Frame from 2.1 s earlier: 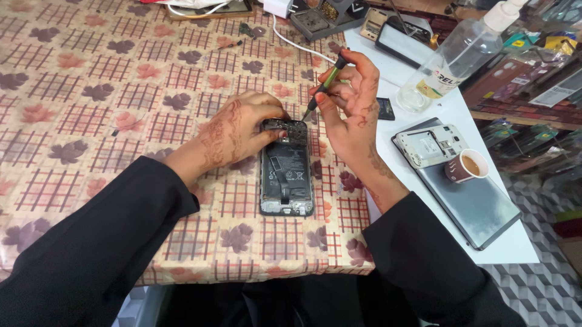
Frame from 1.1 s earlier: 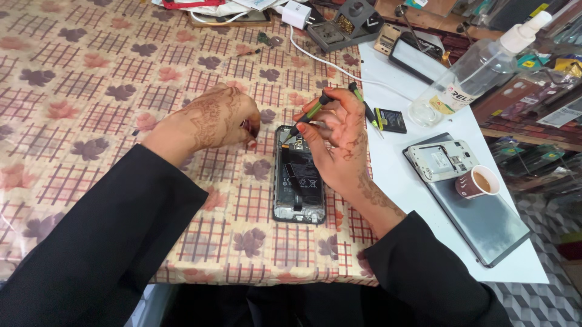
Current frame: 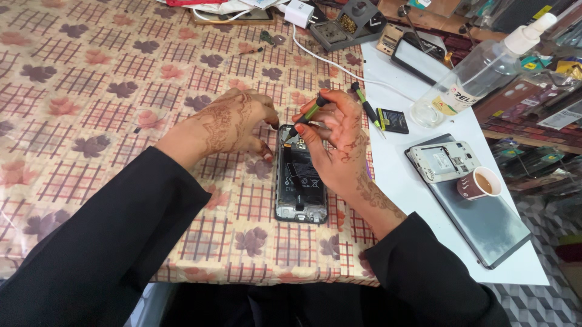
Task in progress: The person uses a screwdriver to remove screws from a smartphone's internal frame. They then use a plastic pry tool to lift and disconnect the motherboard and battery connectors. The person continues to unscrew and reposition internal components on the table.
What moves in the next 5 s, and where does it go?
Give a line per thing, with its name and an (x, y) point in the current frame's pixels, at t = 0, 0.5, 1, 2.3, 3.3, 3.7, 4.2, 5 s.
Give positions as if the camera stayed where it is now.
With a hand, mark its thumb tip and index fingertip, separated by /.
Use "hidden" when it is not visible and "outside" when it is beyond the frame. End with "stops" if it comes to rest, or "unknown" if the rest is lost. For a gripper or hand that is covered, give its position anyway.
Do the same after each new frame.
green and black precision screwdriver: (306, 116) (306, 116) (301, 116) (296, 106) (301, 107) (293, 108) (294, 111) (293, 105)
right hand: (299, 130)/(323, 94) (299, 131)/(321, 95) (294, 130)/(317, 94) (287, 127)/(313, 76) (297, 123)/(316, 78) (285, 129)/(301, 90) (282, 125)/(305, 86) (285, 123)/(307, 76)

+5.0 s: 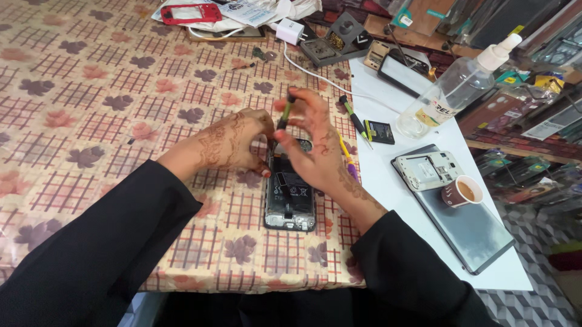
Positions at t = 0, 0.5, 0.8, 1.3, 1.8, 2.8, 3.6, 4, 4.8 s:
green and black precision screwdriver: (284, 118) (282, 119) (282, 117) (285, 122) (282, 123) (284, 125) (301, 112) (296, 111) (288, 109)
left hand: (264, 176)/(272, 140) (263, 175)/(271, 138) (265, 177)/(274, 140) (264, 176)/(273, 138) (265, 178)/(272, 139) (267, 178)/(274, 136) (252, 141)/(264, 135) (251, 147)/(255, 135) (269, 174)/(269, 134)
right hand: (277, 134)/(296, 92) (275, 135)/(291, 92) (279, 134)/(290, 92) (275, 135)/(290, 93) (283, 133)/(293, 90) (286, 137)/(292, 95) (294, 121)/(325, 84) (289, 122)/(315, 83) (278, 120)/(299, 79)

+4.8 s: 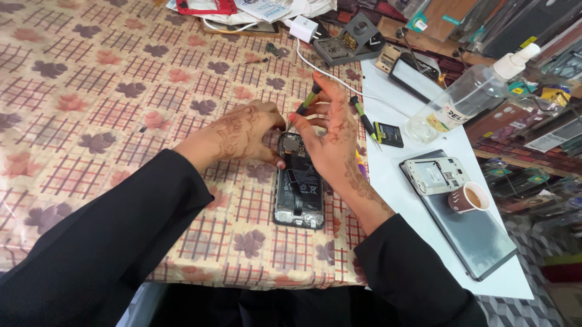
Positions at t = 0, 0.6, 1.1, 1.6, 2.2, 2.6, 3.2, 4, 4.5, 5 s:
green and black precision screwdriver: (304, 105) (293, 98) (298, 97) (304, 97) (301, 100) (302, 98) (304, 99) (303, 100) (299, 106) (305, 102)
right hand: (293, 116)/(317, 76) (283, 114)/(303, 69) (290, 114)/(314, 73) (295, 106)/(324, 66) (295, 109)/(316, 68) (298, 105)/(323, 63) (293, 113)/(322, 65) (295, 111)/(320, 71) (293, 119)/(314, 79) (299, 113)/(324, 74)

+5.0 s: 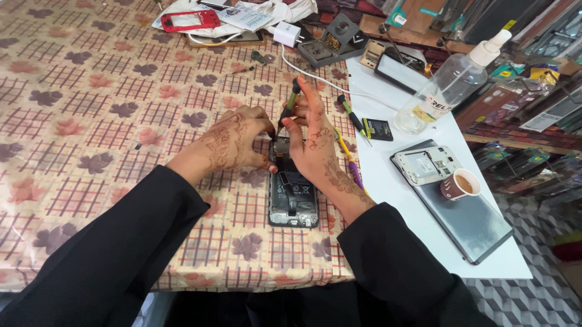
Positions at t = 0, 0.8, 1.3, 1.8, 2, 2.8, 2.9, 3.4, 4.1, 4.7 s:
left hand: (271, 175)/(271, 132) (271, 176)/(269, 133) (271, 175)/(269, 134) (271, 175)/(269, 134) (271, 175)/(269, 134) (271, 175)/(269, 134) (271, 175)/(268, 135) (257, 142)/(268, 133) (249, 146)/(270, 135) (268, 148)/(271, 135)

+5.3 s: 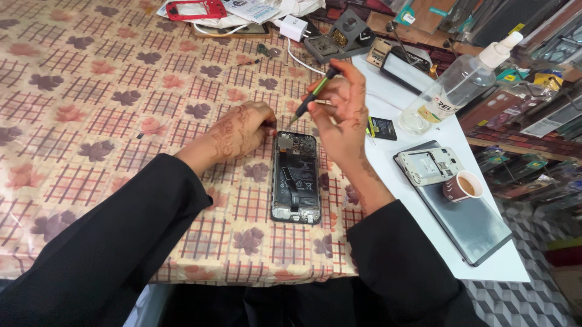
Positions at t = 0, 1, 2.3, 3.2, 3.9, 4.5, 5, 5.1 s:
green and black precision screwdriver: (311, 95) (324, 108) (319, 106) (313, 105) (312, 102) (316, 109) stops
small black phone component: (267, 124) (259, 128) (260, 123) (252, 134) (248, 131) (250, 132) (256, 128) (259, 128)
left hand: (265, 131)/(270, 124) (263, 141)/(260, 130) (263, 133)/(262, 126) (258, 153)/(256, 136) (256, 152)/(259, 137) (258, 152)/(257, 138) (263, 142)/(262, 130) (266, 137)/(265, 131)
right hand: (310, 104)/(336, 60) (320, 116)/(336, 80) (311, 111)/(329, 77) (303, 116)/(321, 77) (298, 120)/(317, 72) (305, 115)/(328, 80) (311, 116)/(333, 83) (314, 116)/(335, 83)

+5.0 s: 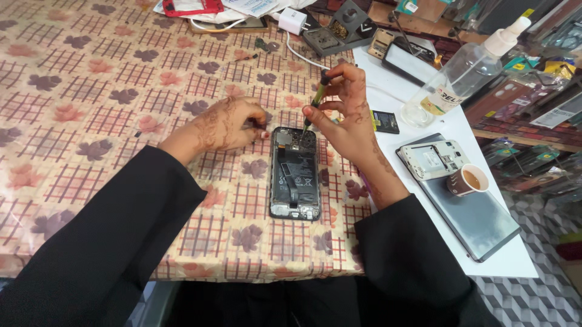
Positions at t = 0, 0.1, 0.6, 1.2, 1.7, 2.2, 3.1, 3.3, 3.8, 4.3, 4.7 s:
small black phone component: (255, 124) (258, 123) (281, 141) stops
left hand: (263, 137)/(261, 125) (265, 132)/(265, 126) (293, 146)/(297, 139) (290, 148)/(294, 137) (289, 149)/(293, 139) stops
right hand: (311, 110)/(331, 75) (313, 109)/(334, 74) (323, 109)/(338, 73) (323, 108)/(339, 74) (323, 108)/(337, 75) (314, 113)/(334, 81) (310, 114)/(332, 78) (315, 100)/(340, 76) (302, 115)/(324, 70) (307, 116)/(325, 66) (303, 116)/(315, 71)

